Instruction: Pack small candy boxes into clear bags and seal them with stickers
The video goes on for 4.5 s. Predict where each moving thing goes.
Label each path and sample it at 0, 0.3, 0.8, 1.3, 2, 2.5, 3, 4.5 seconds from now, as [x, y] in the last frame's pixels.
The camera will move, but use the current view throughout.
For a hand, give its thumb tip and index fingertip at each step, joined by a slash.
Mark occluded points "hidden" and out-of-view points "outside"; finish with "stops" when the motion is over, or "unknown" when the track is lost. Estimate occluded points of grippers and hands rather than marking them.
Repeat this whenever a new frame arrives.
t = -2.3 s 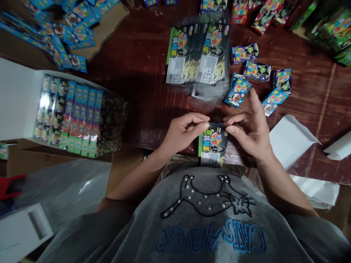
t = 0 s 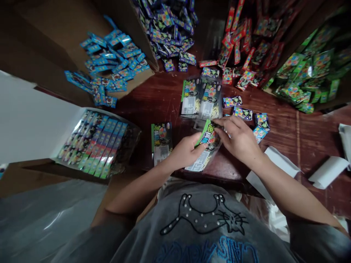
clear printed candy bag: [204, 146] [211, 158] [208, 153] [205, 150] [205, 150] [205, 150] [205, 150] [191, 167]
blue candy box: [230, 125] [230, 125] [230, 125] [230, 125] [228, 151] [222, 150] [222, 150] [214, 152]
purple candy box: [242, 113] [242, 113] [242, 113] [240, 112] [243, 144] [233, 154] stops
red candy box: [246, 79] [246, 79] [246, 79] [246, 79] [246, 79] [251, 71] [267, 107] hidden
green candy box: hidden hidden hidden hidden hidden hidden [291, 141] [272, 169]
left hand: [208, 145]/[212, 141] [211, 168]/[214, 156] [207, 149]/[205, 147] [214, 147]/[212, 121] [223, 154]/[227, 156] [245, 97]/[254, 88] [279, 113]/[266, 105] [194, 178]/[194, 153]
right hand: [216, 130]/[213, 121] [217, 162]/[215, 160] [210, 148]/[212, 146] [240, 110]/[257, 103] [245, 154]/[240, 127] [279, 109]/[302, 89] [294, 142]/[289, 133] [224, 159]/[208, 146]

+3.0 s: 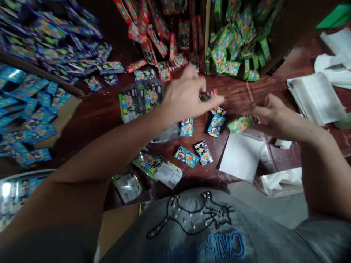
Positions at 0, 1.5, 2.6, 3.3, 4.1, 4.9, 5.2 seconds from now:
clear printed candy bag: [157, 167] [156, 191] [163, 192] [166, 180] [168, 178] [174, 174] [173, 173]
blue candy box: [186, 156] [180, 161] [188, 182] [189, 167] hidden hidden hidden
purple candy box: [203, 153] [203, 153] [203, 153] [203, 153] [198, 165] hidden hidden
red candy box: [208, 96] hidden [205, 160] [205, 160] hidden [196, 168] [194, 162]
green candy box: [242, 123] [232, 159] stops
left hand: [218, 100]/[206, 94] [170, 195]/[157, 173] [176, 193]/[171, 172] [177, 186]/[173, 164] [181, 183]/[177, 159] [184, 181]/[182, 156] [185, 177]/[180, 156]
right hand: [246, 122]/[241, 113] [192, 164]/[172, 157] [197, 196]/[184, 171] [204, 179]/[193, 154] [198, 185]/[184, 159] [200, 178]/[190, 152] [223, 172]/[232, 139]

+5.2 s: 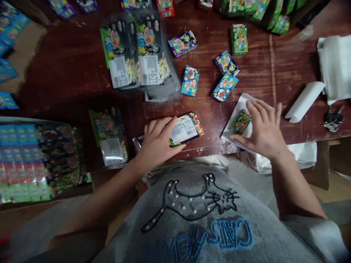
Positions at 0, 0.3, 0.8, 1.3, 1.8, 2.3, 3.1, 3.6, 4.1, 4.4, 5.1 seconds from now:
clear printed candy bag: [171, 134] [178, 135] [171, 137] [189, 123] [202, 136] [213, 133] [220, 138] [231, 141] [233, 140] [237, 142] [236, 143]
red candy box: [196, 124] [206, 130] hidden hidden hidden hidden hidden hidden hidden hidden hidden
green candy box: [241, 123] [222, 134] [206, 127] [200, 98] hidden hidden hidden hidden hidden hidden hidden
left hand: [183, 142]/[179, 117] [185, 148]/[186, 119] [182, 149]/[180, 119] [188, 123]/[176, 96] [195, 117]/[196, 116] [207, 112]/[205, 98] [220, 120]/[217, 122] [239, 129]/[236, 129] [236, 130]/[238, 129] [245, 126]/[241, 128] [245, 125]/[238, 125]
right hand: [227, 137]/[243, 100] [226, 151]/[220, 121] [212, 141]/[203, 128] [204, 120]/[205, 87] [210, 121]/[204, 112] [228, 126]/[240, 102] [232, 128]/[231, 126] [247, 138]/[244, 135] [255, 141]/[248, 136] [260, 102]/[264, 101] [254, 99]/[251, 103]

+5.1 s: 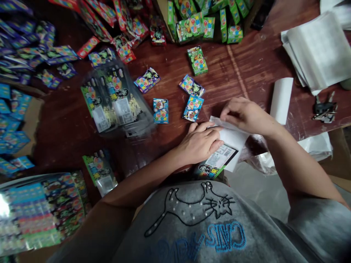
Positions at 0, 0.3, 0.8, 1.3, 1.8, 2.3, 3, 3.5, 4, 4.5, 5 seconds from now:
clear printed candy bag: [216, 161] [215, 161] [218, 160] [218, 160] [210, 159] [205, 157] [192, 163] [136, 132] [140, 158] [159, 166] [152, 178]
white sticker sheet: [229, 142] [229, 145] [209, 136] [214, 131] [211, 131] [214, 137] stops
left hand: [221, 142]/[218, 141] [221, 140]/[221, 136] [209, 109]/[213, 103] [208, 103]/[208, 85] [213, 144]/[218, 144] [203, 138]/[209, 136] [193, 145]/[196, 139] [119, 169]/[90, 147] [155, 168]/[133, 147] [157, 174]/[137, 146] [145, 162]/[146, 154]
right hand: [222, 115]/[222, 118] [219, 124]/[219, 110] [211, 113]/[216, 85] [215, 104]/[225, 70] [233, 123]/[234, 83] [226, 116]/[241, 67] [202, 141]/[193, 111] [173, 143]/[181, 99] [152, 151]/[160, 107] unknown

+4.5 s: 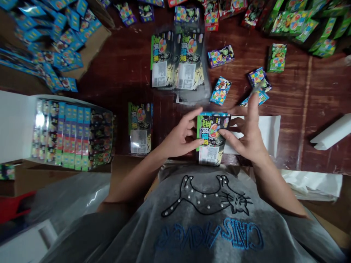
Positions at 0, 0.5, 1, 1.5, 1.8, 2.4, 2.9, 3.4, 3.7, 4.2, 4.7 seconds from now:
clear printed candy bag: [212, 138] [210, 145] [213, 146] [214, 148] [214, 150] [213, 153] [212, 150] [143, 117] stops
white sticker sheet: [253, 137] [253, 137] [253, 137] [253, 137] [253, 137] [253, 137] [253, 137] [247, 133] [257, 121] [267, 138] [267, 143]
left hand: [205, 144]/[203, 111] [206, 129]/[205, 122] [211, 128]/[211, 127] [213, 132]/[213, 131] [209, 136]/[211, 134] [210, 136]/[212, 135] [207, 142]/[211, 134] [157, 98]/[152, 70] [282, 168]/[278, 120] [268, 139]/[279, 128] [276, 124]/[272, 118]

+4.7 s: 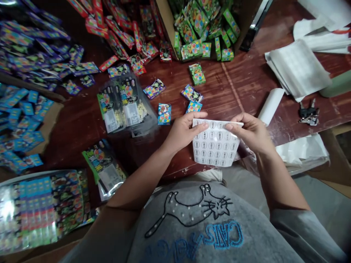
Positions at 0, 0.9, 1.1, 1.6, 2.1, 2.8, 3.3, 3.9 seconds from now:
white sticker sheet: [216, 142] [223, 132] [223, 132] [224, 128] [226, 127] [228, 121] [230, 123] [227, 120]
left hand: [208, 126]/[207, 121] [221, 126]/[219, 119] [220, 116]/[223, 103] [218, 110]/[219, 89] [219, 124]/[221, 115] [220, 109]/[223, 98] [219, 105]/[219, 103] [222, 103]/[221, 104]
right hand: [225, 126]/[231, 127] [231, 115]/[233, 117] [233, 117]/[235, 118] [237, 112]/[237, 117] [236, 111]/[237, 114] [242, 107]/[240, 109] [244, 108]/[244, 109] [242, 105]/[241, 108]

